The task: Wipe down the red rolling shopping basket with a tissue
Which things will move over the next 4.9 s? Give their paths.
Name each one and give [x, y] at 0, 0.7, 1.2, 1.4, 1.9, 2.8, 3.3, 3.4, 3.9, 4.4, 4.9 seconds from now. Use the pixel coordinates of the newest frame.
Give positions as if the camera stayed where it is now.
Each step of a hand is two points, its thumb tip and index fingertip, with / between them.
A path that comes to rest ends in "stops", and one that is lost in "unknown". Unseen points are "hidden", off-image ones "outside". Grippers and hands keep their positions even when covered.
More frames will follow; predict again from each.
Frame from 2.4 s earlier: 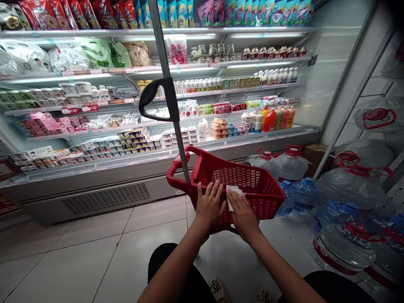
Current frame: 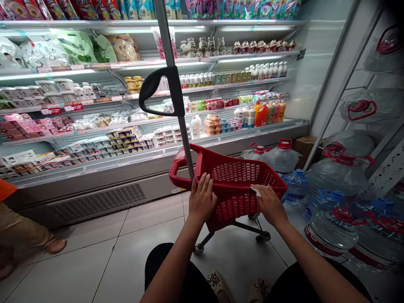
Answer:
white tissue: [256, 191] [258, 194] [235, 194] [255, 198] [237, 196] [259, 205] [255, 212] [253, 216] [272, 207] [265, 215] [234, 219]
left hand: [213, 192]/[215, 178] [214, 194]/[216, 181] [227, 199]/[231, 185] [223, 196]/[227, 183] [228, 201]/[231, 185] [228, 194]/[228, 179] [238, 198]/[236, 184] [235, 196]/[230, 183] [223, 200]/[223, 187] [234, 212]/[231, 194] [227, 213]/[225, 196]
right hand: [258, 195]/[251, 185] [261, 198]/[253, 188] [236, 201]/[229, 186] [259, 205]/[250, 190] [240, 205]/[231, 189] [264, 216]/[255, 198] [259, 222]/[248, 205] [258, 227]/[246, 210] [281, 221]/[265, 204] [273, 227]/[256, 213] [249, 231]/[227, 218]

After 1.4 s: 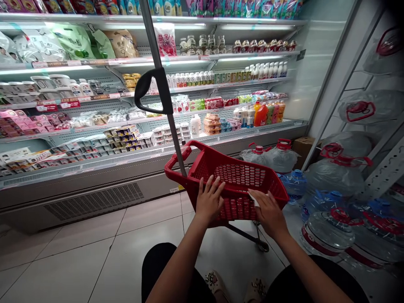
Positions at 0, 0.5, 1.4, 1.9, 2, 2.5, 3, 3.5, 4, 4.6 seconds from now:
white tissue: [254, 199] [236, 197] [258, 206] [254, 213] [252, 216] [271, 207] [264, 216] [232, 219] [245, 189] [238, 202]
left hand: [222, 196]/[226, 183] [227, 201]/[230, 185] [226, 194]/[227, 179] [237, 198]/[235, 184] [234, 196]/[229, 183] [222, 200]/[222, 187] [233, 212]/[230, 194] [226, 213]/[224, 196] [212, 208]/[211, 192] [217, 216]/[214, 197]
right hand: [257, 205]/[249, 190] [239, 206]/[230, 189] [263, 216]/[254, 199] [258, 222]/[247, 205] [257, 228]/[245, 210] [280, 221]/[264, 204] [271, 228]/[255, 213] [248, 232]/[226, 218] [254, 200]/[245, 184] [244, 213]/[229, 204]

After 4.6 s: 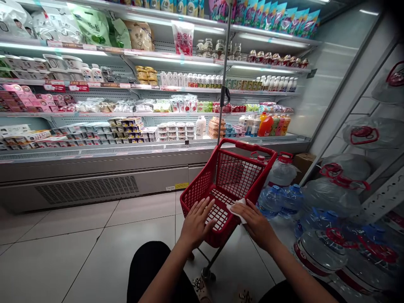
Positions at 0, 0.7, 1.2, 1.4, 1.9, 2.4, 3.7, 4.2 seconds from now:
red rolling shopping basket: [223, 193] [230, 187] [240, 188] [245, 189] [251, 194] [248, 196] [242, 195] [242, 194]
white tissue: [238, 208] [248, 193] [217, 204] [246, 196] [242, 200] [282, 197] [282, 194] [279, 192]
left hand: [216, 220]/[214, 200] [222, 214]/[221, 196] [218, 211]/[211, 190] [211, 203]/[205, 187] [222, 206]/[224, 193] [238, 212]/[238, 195] [253, 218]/[254, 200] [253, 218]/[253, 198]
right hand: [243, 220]/[229, 210] [250, 201]/[239, 192] [222, 218]/[209, 204] [251, 209]/[239, 194] [255, 213]/[239, 197] [287, 214]/[273, 194] [285, 208]/[270, 192] [289, 210]/[272, 193]

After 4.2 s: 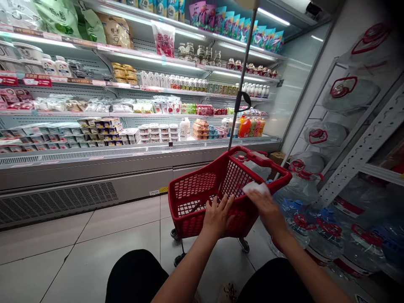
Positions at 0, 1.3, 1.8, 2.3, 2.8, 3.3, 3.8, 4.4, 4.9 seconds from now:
red rolling shopping basket: [223, 194] [222, 191] [223, 191] [225, 189] [226, 189] [226, 189] [227, 188] [220, 181] [217, 174]
white tissue: [255, 189] [252, 184] [244, 188] [230, 192] [222, 198] [222, 200] [224, 199] [268, 167] [223, 194]
left hand: [234, 215]/[233, 196] [213, 215]/[214, 199] [205, 215]/[207, 198] [207, 215]/[208, 197] [212, 217]/[212, 199] [213, 217]/[213, 199] [216, 216]/[213, 198] [203, 205]/[207, 194] [210, 201]/[214, 187]
right hand: [263, 204]/[249, 191] [259, 200]/[246, 186] [251, 204]/[238, 191] [240, 208]/[226, 196] [230, 215]/[216, 202] [231, 218]/[217, 204] [231, 215]/[218, 201] [273, 182]/[265, 166] [219, 207]/[210, 196]

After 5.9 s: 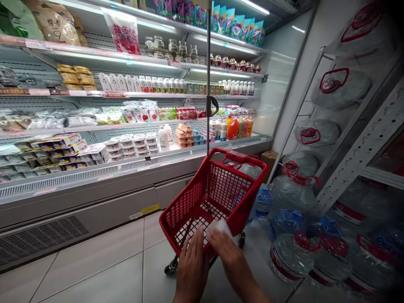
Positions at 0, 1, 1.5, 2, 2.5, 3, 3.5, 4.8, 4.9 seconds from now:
red rolling shopping basket: [215, 204] [213, 216] [204, 213] [203, 211] [204, 218] [208, 219] [208, 211] [202, 229] [205, 227]
white tissue: [219, 229] [229, 226] [213, 243] [215, 261] [236, 256] [224, 264] [250, 237] [254, 262] [262, 260]
left hand: [200, 253]/[204, 232] [205, 269]/[198, 242] [201, 270]/[197, 244] [198, 267]/[201, 245] [188, 266]/[194, 248] [199, 275]/[204, 253] [212, 265]/[211, 254] [190, 256]/[200, 234] [187, 255]/[198, 232]
right hand: [228, 249]/[209, 237] [242, 240]/[224, 225] [226, 261]/[206, 246] [223, 289]/[204, 268] [258, 289]/[237, 264] [239, 294]/[217, 272] [265, 259]/[252, 236] [263, 291]/[251, 265] [270, 289]/[259, 260]

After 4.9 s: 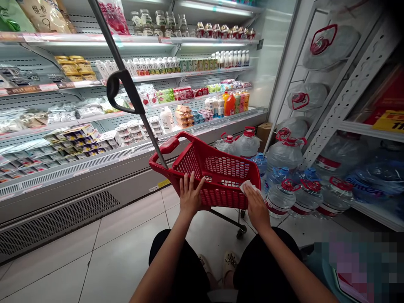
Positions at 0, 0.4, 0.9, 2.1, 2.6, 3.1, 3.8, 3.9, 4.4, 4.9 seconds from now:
white tissue: [247, 187] [218, 179] [223, 180] [213, 179] [202, 182] [207, 178] [235, 179] [228, 177] [201, 176] [200, 174]
left hand: [198, 193]/[204, 176] [202, 193]/[209, 176] [202, 191]/[204, 172] [188, 192]/[194, 174] [196, 193]/[198, 172] [192, 190]/[196, 172] [190, 187]/[197, 175] [190, 186]/[197, 173] [185, 186]/[192, 173] [188, 186]/[194, 171]
right hand: [252, 202]/[245, 186] [223, 193]/[214, 180] [225, 192]/[217, 178] [224, 191]/[212, 177] [191, 191]/[184, 178] [213, 191]/[202, 179] [242, 188]/[233, 175] [236, 187]/[226, 174] [212, 189]/[199, 176] [205, 185]/[196, 173]

